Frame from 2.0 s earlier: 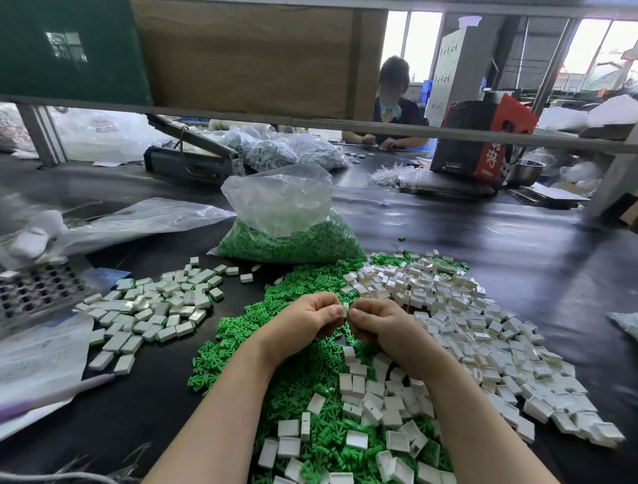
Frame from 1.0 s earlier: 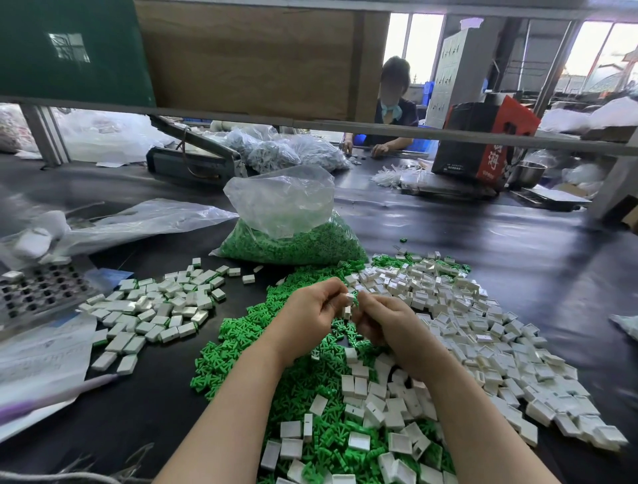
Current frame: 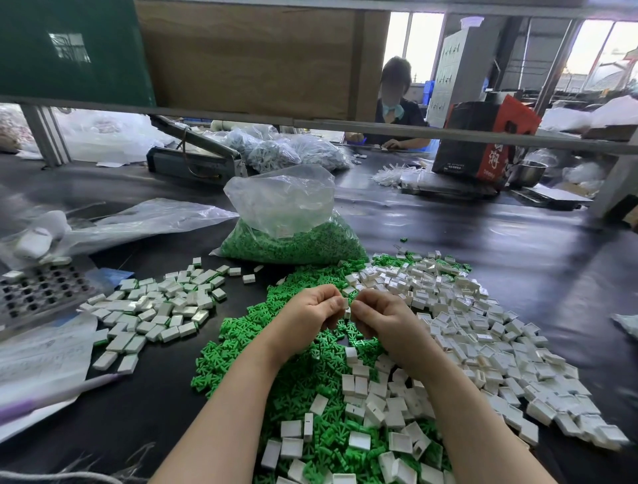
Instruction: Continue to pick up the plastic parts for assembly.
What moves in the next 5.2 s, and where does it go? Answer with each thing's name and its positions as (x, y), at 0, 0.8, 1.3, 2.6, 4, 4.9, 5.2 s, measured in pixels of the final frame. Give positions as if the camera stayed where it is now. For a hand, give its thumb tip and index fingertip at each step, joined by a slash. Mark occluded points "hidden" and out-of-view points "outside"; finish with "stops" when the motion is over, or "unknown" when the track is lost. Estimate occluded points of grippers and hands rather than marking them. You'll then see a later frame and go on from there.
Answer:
white plastic housing: (346, 302) (347, 310) (347, 310) (356, 292) stops
green plastic insert: (350, 302) (349, 313) (348, 314) (361, 295) hidden hidden hidden
left hand: (343, 299)/(341, 316) (347, 315)/(345, 329) (347, 315)/(348, 328) (354, 296)/(358, 289) (351, 299)/(356, 301) stops
right hand: (350, 305)/(353, 320) (344, 320)/(354, 337) (345, 321)/(355, 336) (363, 277)/(341, 308) (348, 287)/(334, 301) (351, 293)/(338, 308) (350, 294)/(336, 307)

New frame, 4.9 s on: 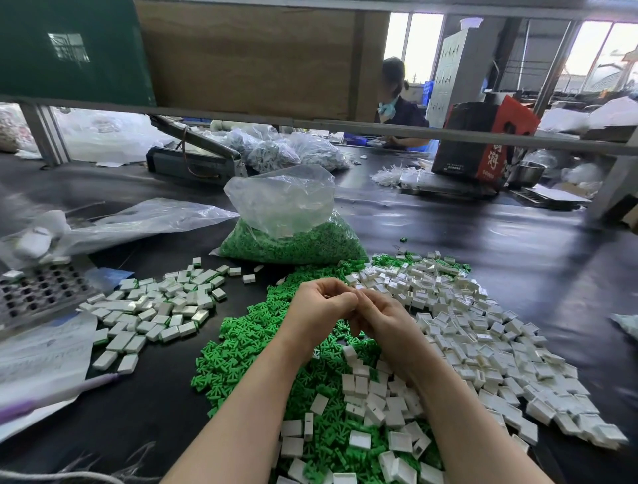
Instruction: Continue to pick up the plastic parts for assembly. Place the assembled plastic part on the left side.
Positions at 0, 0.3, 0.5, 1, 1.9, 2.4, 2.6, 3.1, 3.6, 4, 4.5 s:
white plastic housing: (356, 292) (355, 292) (356, 293) (337, 283) (177, 297) stops
white plastic housing: hidden hidden hidden hidden hidden (361, 288) (352, 290) (345, 285) (341, 286) (346, 287) (346, 291)
green plastic insert: hidden hidden hidden hidden hidden hidden hidden hidden (353, 302) (356, 285) (351, 292)
left hand: (353, 301)/(357, 304) (354, 302)/(356, 306) (356, 302)/(358, 307) (336, 286)/(338, 291) (272, 284)/(271, 283) (357, 310)/(357, 287) (362, 304)/(358, 295) (358, 293)/(348, 283) (346, 287)/(341, 288) (342, 285)/(347, 287) (343, 288)/(346, 293)
right hand: (351, 293)/(337, 308) (350, 294)/(336, 307) (350, 295)/(337, 307) (354, 283)/(348, 311) (373, 317)/(362, 294) (355, 295)/(363, 281) (354, 290)/(356, 279) (332, 329)/(328, 327) (354, 305)/(358, 304) (358, 288)/(361, 280) (350, 294)/(351, 291)

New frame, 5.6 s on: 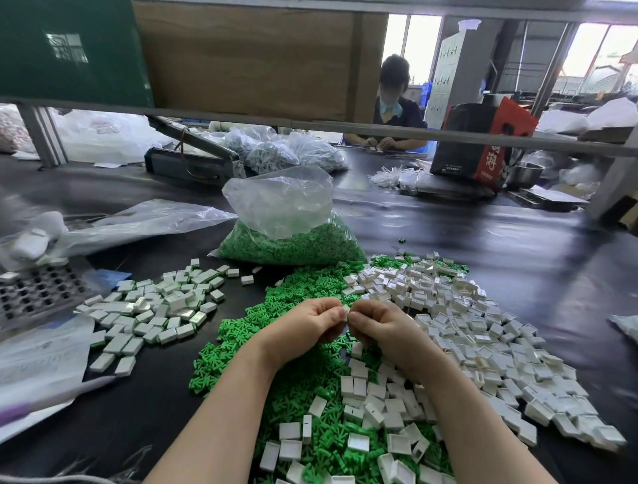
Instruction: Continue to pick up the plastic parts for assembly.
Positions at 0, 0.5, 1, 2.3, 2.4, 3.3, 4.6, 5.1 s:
white plastic housing: (346, 310) (346, 310) (345, 309) (356, 300) (358, 300) (358, 300) (347, 311) (345, 310)
green plastic insert: (348, 312) (347, 313) (347, 310) (362, 301) (363, 302) (362, 301) (348, 314) (346, 314)
left hand: (348, 311)/(349, 328) (346, 313)/(343, 332) (342, 305)/(346, 322) (355, 305)/(359, 298) (356, 305)/(359, 298) (354, 303)/(360, 300) (349, 311)/(347, 327) (346, 316)/(350, 329)
right hand: (346, 317)/(349, 332) (345, 321)/(351, 335) (345, 311)/(350, 327) (364, 296)/(345, 312) (364, 296)/(345, 311) (361, 294)/(344, 316) (345, 318)/(343, 335) (343, 322)/(349, 339)

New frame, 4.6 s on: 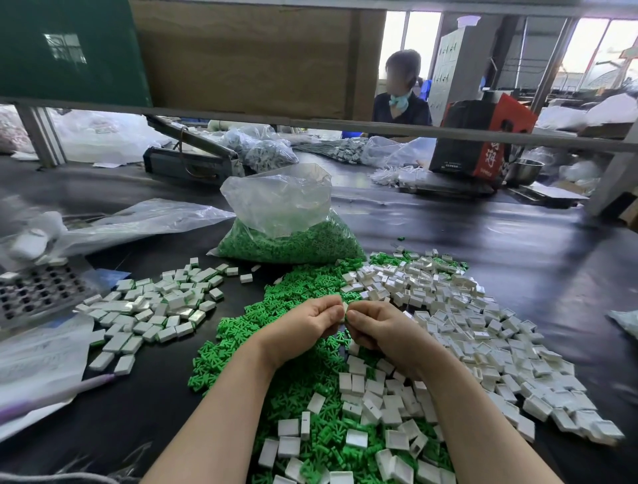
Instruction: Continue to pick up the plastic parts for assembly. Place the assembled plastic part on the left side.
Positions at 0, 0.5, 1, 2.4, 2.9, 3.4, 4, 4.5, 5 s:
white plastic housing: (345, 308) (344, 308) (343, 308) (327, 287) (327, 285) (324, 278) (336, 286) (345, 291) (347, 293)
green plastic insert: hidden hidden hidden hidden (314, 348) (326, 303) (355, 286) stops
left hand: (347, 309)/(346, 324) (345, 314)/(348, 326) (342, 305)/(339, 322) (331, 284)/(333, 286) (329, 283)/(333, 285) (326, 280)/(331, 286) (335, 284)/(341, 289) (338, 290)/(344, 299) (343, 293)/(348, 306)
right hand: (343, 315)/(341, 332) (342, 319)/(348, 337) (342, 312)/(345, 334) (312, 353)/(302, 344) (314, 347)/(309, 346) (329, 311)/(325, 308) (356, 293)/(356, 279) (358, 284)/(357, 281) (360, 285)/(358, 283)

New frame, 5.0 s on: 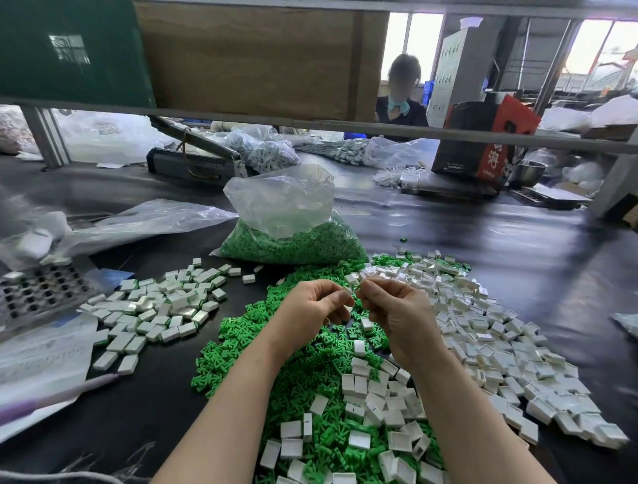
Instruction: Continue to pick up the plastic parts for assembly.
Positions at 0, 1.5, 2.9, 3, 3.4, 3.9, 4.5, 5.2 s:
white plastic housing: (350, 294) (349, 291) (348, 307) (345, 298) (348, 297) (344, 296) (346, 309) (347, 309)
green plastic insert: (357, 291) (353, 286) (352, 300) (358, 295) (351, 298) (349, 298) (348, 312) (348, 312)
left hand: (346, 294)/(351, 307) (347, 296)/(350, 306) (346, 300)/(345, 320) (345, 295)/(345, 316) (347, 296)/(346, 314) (345, 292)/(341, 312) (348, 311)/(343, 328) (348, 311)/(346, 328)
right hand: (363, 286)/(362, 284) (355, 287)/(354, 286) (353, 298)/(353, 313) (360, 290)/(359, 307) (350, 294)/(351, 311) (350, 300)/(347, 319) (344, 316)/(352, 332) (345, 317)/(353, 333)

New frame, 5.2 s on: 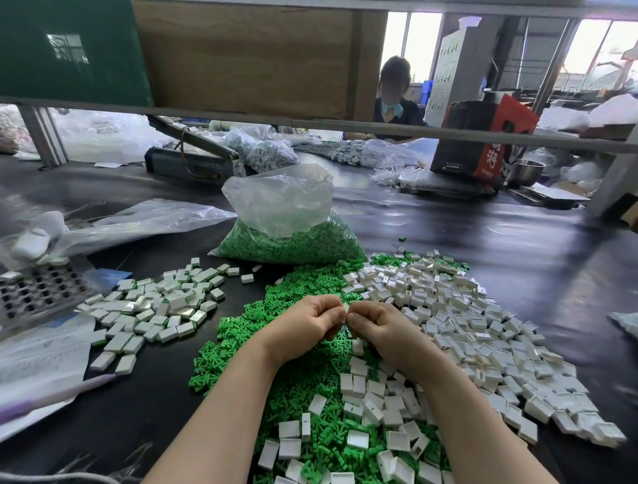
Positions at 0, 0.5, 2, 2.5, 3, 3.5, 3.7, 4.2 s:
green plastic insert: (347, 311) (346, 310) hidden hidden hidden (349, 300) stops
left hand: (347, 311)/(345, 327) (343, 302)/(348, 312) (346, 302)/(347, 320) (350, 309)/(352, 325) (350, 304)/(350, 319) (341, 300)/(348, 303) (345, 296)/(351, 294) (346, 303)/(352, 294)
right hand: (344, 316)/(351, 333) (346, 306)/(348, 323) (345, 308)/(349, 328) (346, 313)/(349, 330) (349, 309)/(353, 326) (346, 304)/(346, 324) (351, 297)/(348, 323) (356, 294)/(346, 317)

